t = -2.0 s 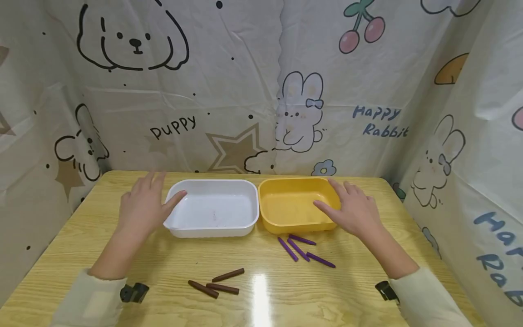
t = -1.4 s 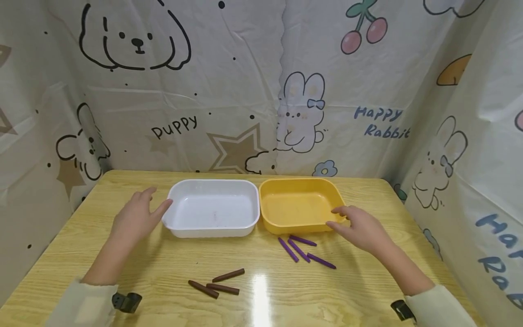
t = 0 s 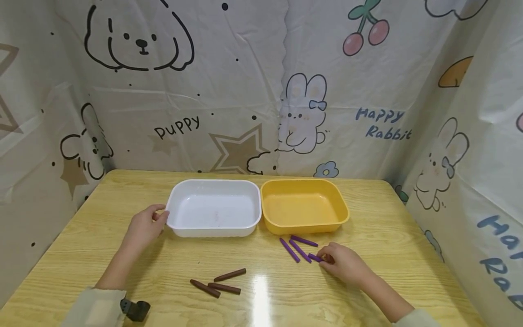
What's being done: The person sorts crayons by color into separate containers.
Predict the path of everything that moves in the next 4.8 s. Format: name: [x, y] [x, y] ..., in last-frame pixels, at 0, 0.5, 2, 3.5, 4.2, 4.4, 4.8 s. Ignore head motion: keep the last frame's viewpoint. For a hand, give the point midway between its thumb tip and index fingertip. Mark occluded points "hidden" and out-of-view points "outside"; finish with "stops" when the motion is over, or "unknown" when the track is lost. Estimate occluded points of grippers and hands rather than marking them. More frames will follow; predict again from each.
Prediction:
purple crayon: [320, 260] [322, 255] [292, 226] [254, 214] [235, 215] [233, 215] [232, 218]
right hand: [317, 259] [317, 253] [287, 228] [253, 215] [235, 215] [233, 215] [231, 218]

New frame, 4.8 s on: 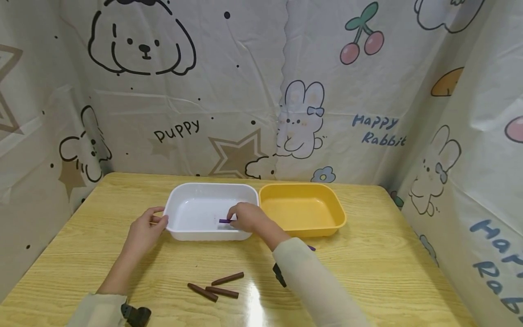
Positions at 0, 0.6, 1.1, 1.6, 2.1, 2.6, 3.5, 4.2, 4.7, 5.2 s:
right hand: [230, 221] [230, 222] [230, 221] [242, 213] [268, 220] [294, 232] [306, 244] stops

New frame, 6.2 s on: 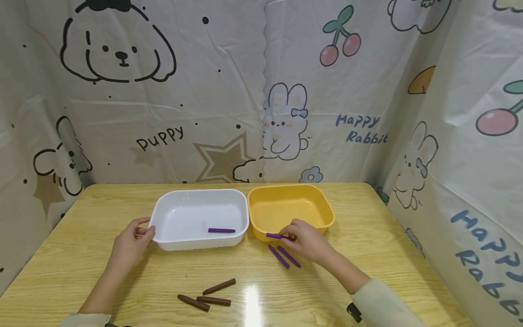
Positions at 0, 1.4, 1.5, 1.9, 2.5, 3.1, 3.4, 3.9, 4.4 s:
purple crayon: [279, 237] [251, 227] [249, 226] [246, 221] [238, 218] [231, 218] [228, 217] [220, 223] [220, 221]
right hand: [279, 238] [252, 228] [250, 226] [247, 222] [239, 219] [233, 219] [230, 218] [223, 223] [223, 221]

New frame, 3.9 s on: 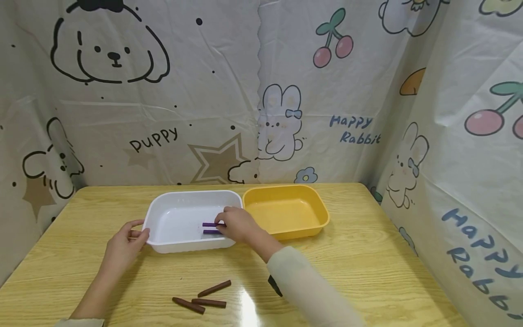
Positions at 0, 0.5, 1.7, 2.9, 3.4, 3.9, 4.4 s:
right hand: [218, 224] [218, 223] [216, 222] [229, 231] [242, 241] [258, 248] [276, 249]

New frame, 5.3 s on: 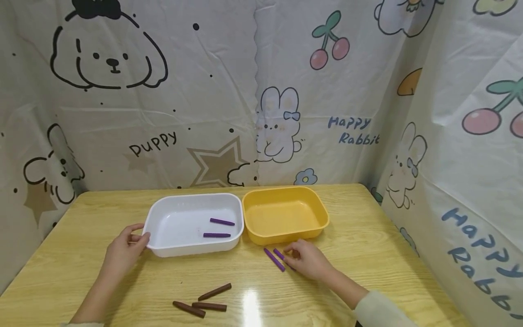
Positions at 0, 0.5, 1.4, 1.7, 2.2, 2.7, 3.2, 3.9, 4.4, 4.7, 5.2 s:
purple crayon: [284, 258] [284, 258] [285, 256] [283, 254] [280, 252] [279, 247] [272, 241] [262, 232] [254, 231] [246, 228] [236, 226]
right hand: [283, 253] [282, 255] [283, 254] [280, 253] [278, 251] [277, 247] [271, 242] [261, 233] [253, 231] [246, 229] [235, 226]

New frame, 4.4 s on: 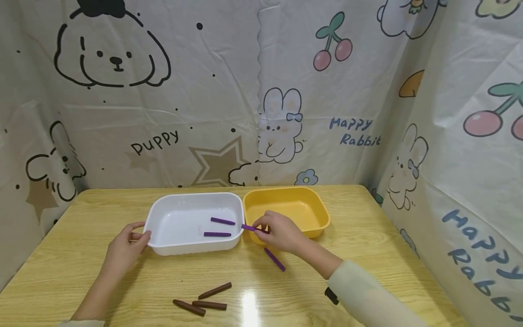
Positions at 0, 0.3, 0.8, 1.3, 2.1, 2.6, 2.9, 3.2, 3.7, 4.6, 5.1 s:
purple crayon: [255, 230] [247, 227] [237, 225] [226, 223] [213, 222] [213, 223] [213, 225] [214, 226] [215, 223] stops
right hand: [253, 230] [247, 228] [236, 225] [226, 223] [214, 222] [213, 223] [215, 224] [215, 225] [216, 221] [235, 225] [255, 235]

